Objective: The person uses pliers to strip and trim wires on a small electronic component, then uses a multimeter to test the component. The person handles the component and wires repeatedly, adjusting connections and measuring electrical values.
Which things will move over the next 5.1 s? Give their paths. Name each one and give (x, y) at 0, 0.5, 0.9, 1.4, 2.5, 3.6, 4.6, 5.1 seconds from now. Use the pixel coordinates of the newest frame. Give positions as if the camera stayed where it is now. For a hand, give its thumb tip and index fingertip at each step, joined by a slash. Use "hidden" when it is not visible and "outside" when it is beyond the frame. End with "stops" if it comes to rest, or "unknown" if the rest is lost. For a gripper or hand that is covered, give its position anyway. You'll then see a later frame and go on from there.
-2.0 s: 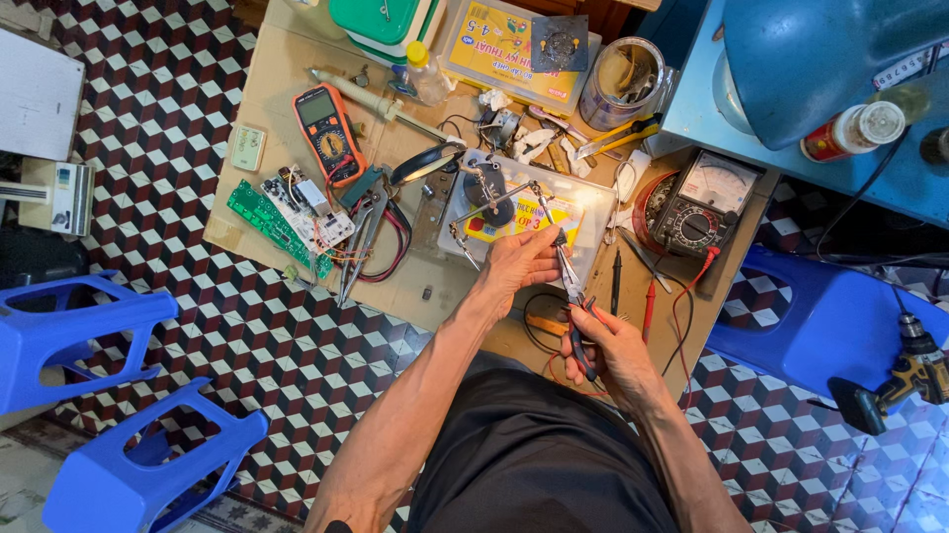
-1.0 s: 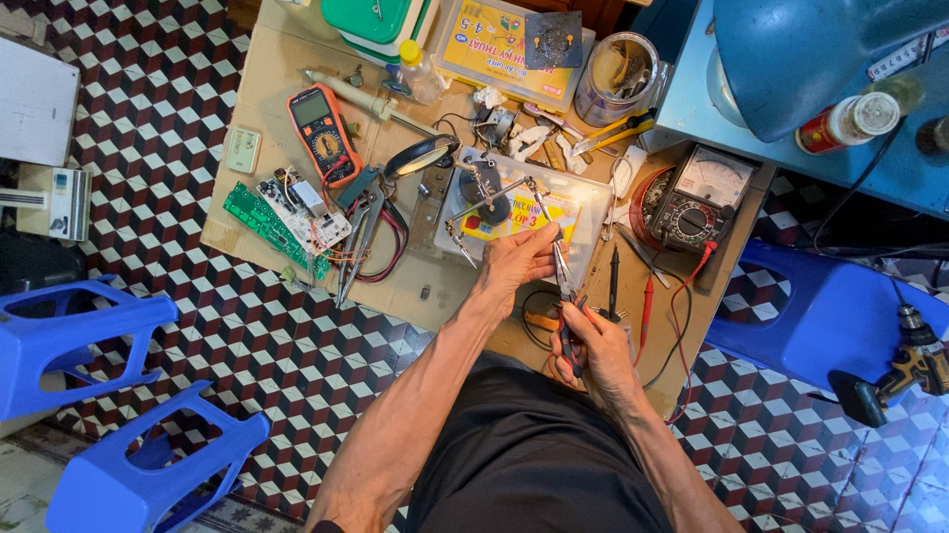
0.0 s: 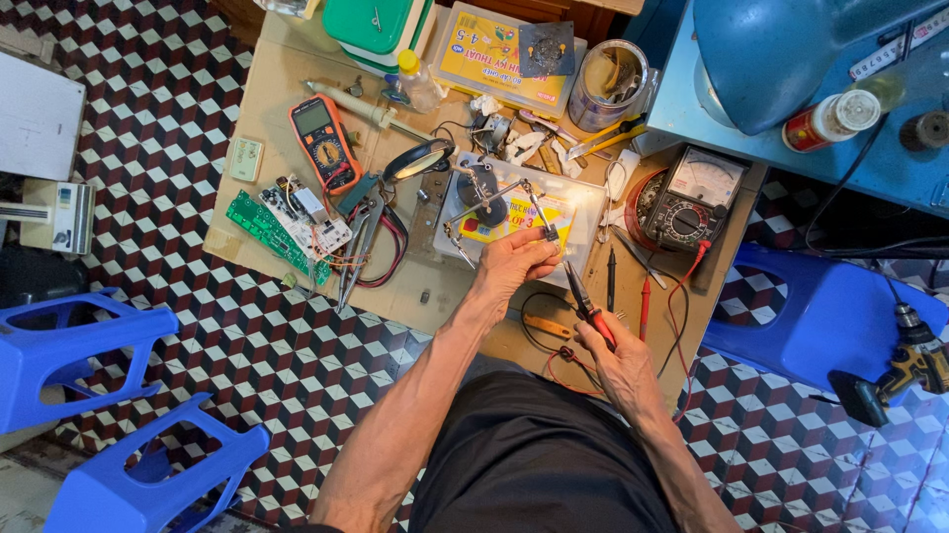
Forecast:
red and black needle-nose pliers: (589, 312) (582, 331) (518, 305) (511, 295) (504, 292) (537, 347) (578, 313) (597, 302)
left hand: (550, 244)/(548, 232) (550, 229)/(554, 244) (548, 230)/(552, 241) (541, 234)/(547, 242) (535, 238)/(542, 242) (530, 234)/(538, 248) (542, 235)/(552, 243) (543, 237)/(553, 246)
right hand: (581, 326)/(581, 311) (560, 339)/(557, 329) (502, 302)/(503, 309) (497, 288)/(500, 299) (494, 281)/(498, 295) (517, 350)/(506, 364) (572, 324)/(558, 328) (588, 310)/(593, 314)

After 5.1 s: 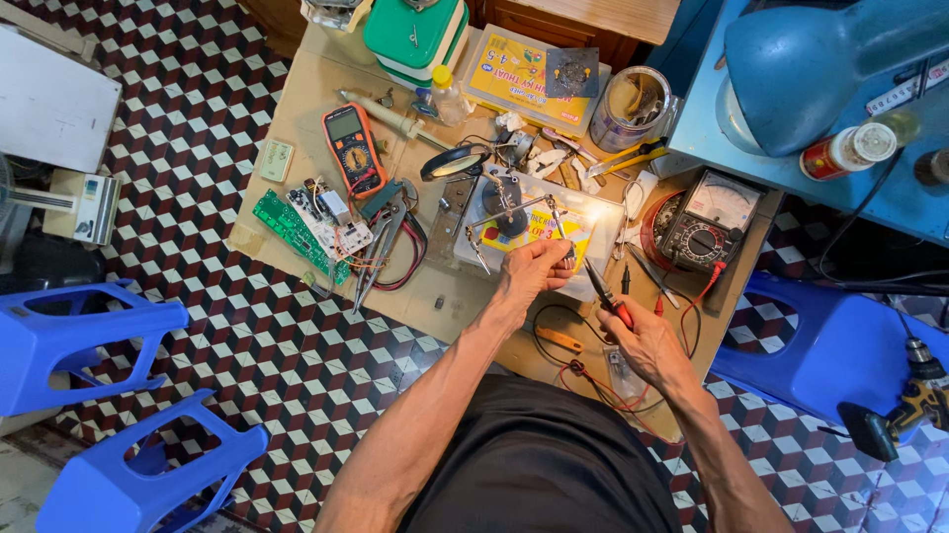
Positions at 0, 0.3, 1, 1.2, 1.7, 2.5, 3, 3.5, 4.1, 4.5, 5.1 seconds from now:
red and black needle-nose pliers: (611, 306) (603, 307) (590, 312) (586, 312) (584, 313) (585, 315) (624, 313) (597, 316) stops
right hand: (603, 313)/(606, 318) (596, 316)/(595, 311) (583, 319)/(571, 331) (581, 316)/(565, 325) (583, 314)/(567, 328) (584, 313)/(566, 330) (616, 315)/(602, 328) (594, 316)/(577, 329) (593, 313)/(578, 330) (596, 313)/(579, 331) (600, 319)/(578, 332)

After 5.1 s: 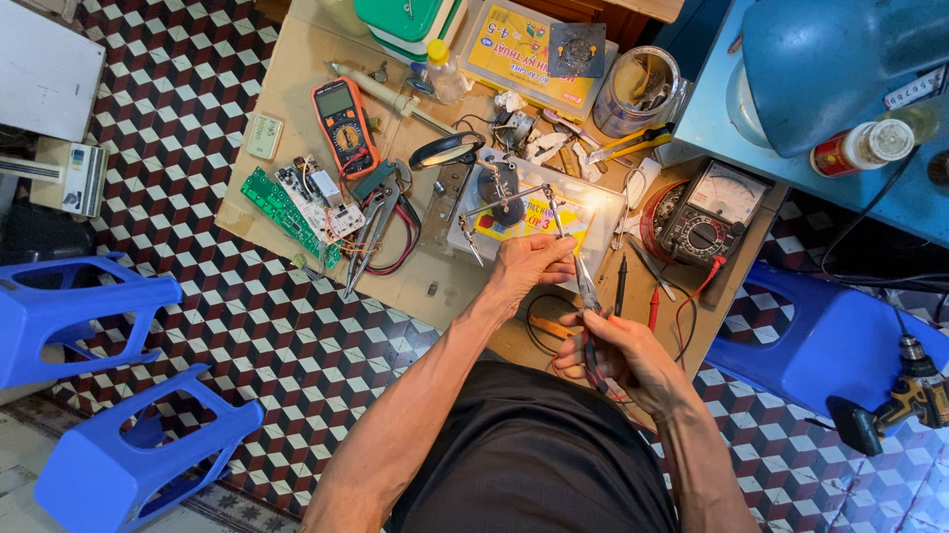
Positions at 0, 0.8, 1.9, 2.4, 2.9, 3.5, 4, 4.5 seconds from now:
red and black needle-nose pliers: (592, 314) (602, 320) (564, 305) (566, 302) (568, 306) (624, 323) (657, 321) (654, 236)
right hand: (595, 315)/(572, 327) (594, 318)/(591, 341) (580, 303)/(558, 319) (580, 299)/(557, 320) (579, 308)/(551, 321) (609, 333)/(601, 350) (635, 334)/(636, 349) (643, 251)/(624, 233)

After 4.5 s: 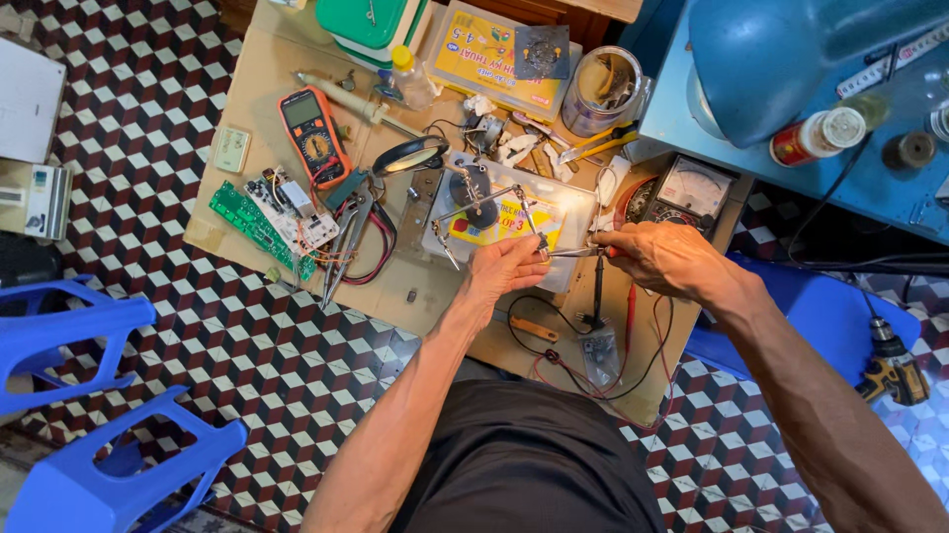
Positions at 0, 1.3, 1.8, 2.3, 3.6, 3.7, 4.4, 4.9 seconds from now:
red and black needle-nose pliers: (605, 250) (591, 247) (593, 247) (639, 346) (445, 283) stops
black multimeter probe: (598, 287) (598, 287) (598, 287) (598, 287) (598, 287) (598, 287) (507, 307) (513, 296)
red multimeter probe: (630, 312) (630, 312) (630, 312) (630, 312) (630, 312) (624, 300) (647, 302) (623, 299)
left hand: (529, 240)/(539, 246) (532, 243)/(542, 251) (533, 244)/(543, 252) (499, 272)/(512, 272) (465, 359)/(474, 357) (495, 337)/(499, 331) (527, 286)/(528, 272) (532, 271)/(536, 268)
right hand: (607, 258)/(590, 241) (614, 246)/(598, 238) (608, 245)/(591, 236) (628, 355)/(639, 381) (598, 314)/(611, 312) (587, 322)/(601, 318) (644, 308)/(657, 290) (628, 318)/(617, 303)

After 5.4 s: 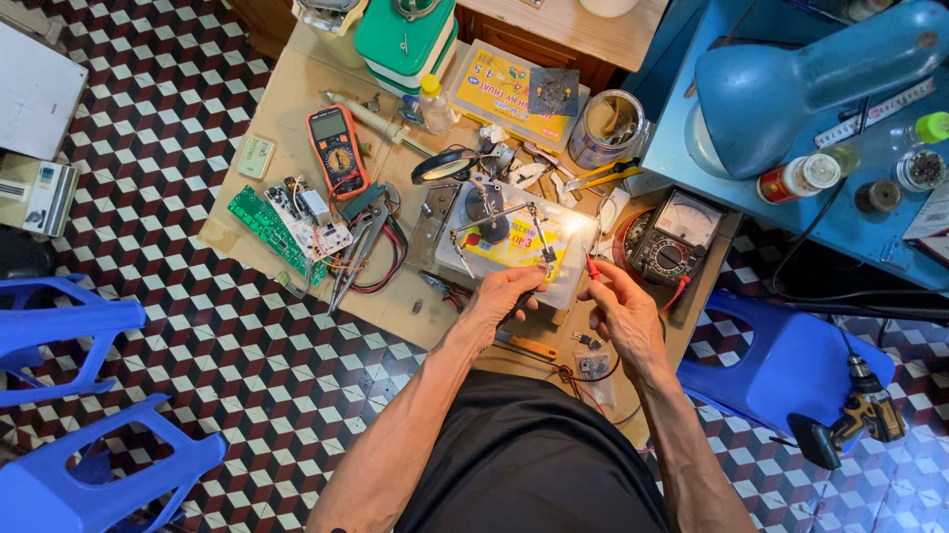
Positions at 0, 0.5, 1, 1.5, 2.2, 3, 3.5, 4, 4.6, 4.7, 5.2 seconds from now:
red multimeter probe: (599, 284) (588, 288) (582, 300) (579, 301) (578, 299) (583, 289) stops
right hand: (596, 282)/(588, 265) (589, 277)/(575, 267) (576, 276)/(563, 270) (575, 278)/(563, 267) (573, 280)/(565, 273) (565, 273)/(558, 264) (570, 274)/(558, 261) (574, 276)/(557, 257) (575, 277)/(558, 257) (576, 278)/(557, 257) (576, 278)/(562, 269)

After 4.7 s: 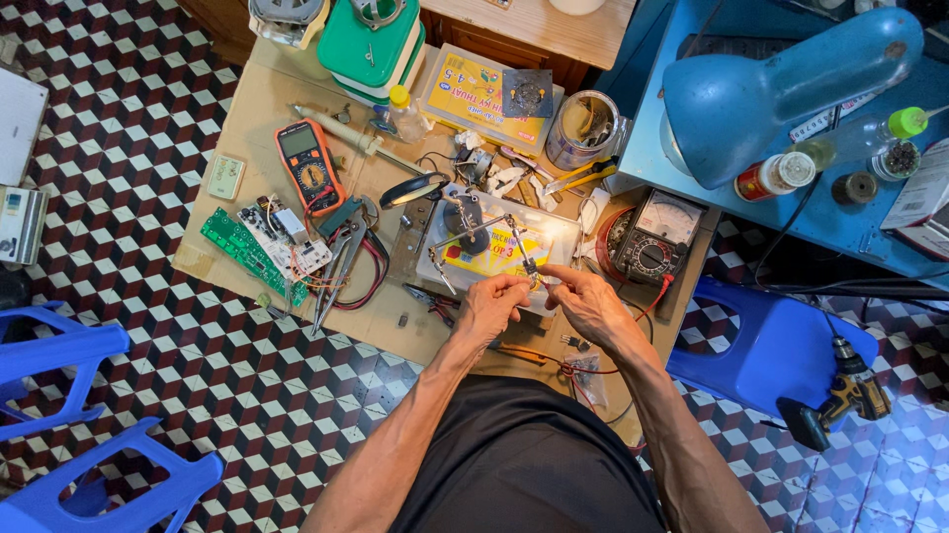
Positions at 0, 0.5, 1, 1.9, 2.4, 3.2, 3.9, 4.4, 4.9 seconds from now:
black multimeter probe: (503, 308) (502, 304) (503, 300) (504, 299) (505, 299) (562, 328) (593, 292) (571, 292) (569, 293)
red multimeter probe: (569, 301) (571, 304) (571, 304) (572, 301) (573, 302) (557, 347) (497, 311) (515, 308) (512, 308)
left hand: (523, 286)/(528, 284) (526, 283)/(526, 281) (527, 280)/(528, 280) (526, 280)/(529, 279) (526, 280)/(529, 280) (530, 314)/(534, 302) (506, 281)/(519, 286) (527, 282)/(532, 281) (527, 284)/(531, 281)
right hand: (562, 290)/(543, 268) (562, 291)/(548, 280) (561, 293)/(544, 278) (560, 289)/(547, 275) (560, 288)/(551, 273) (553, 339)/(542, 331) (587, 282)/(582, 264) (559, 282)/(544, 260) (558, 284)/(539, 264)

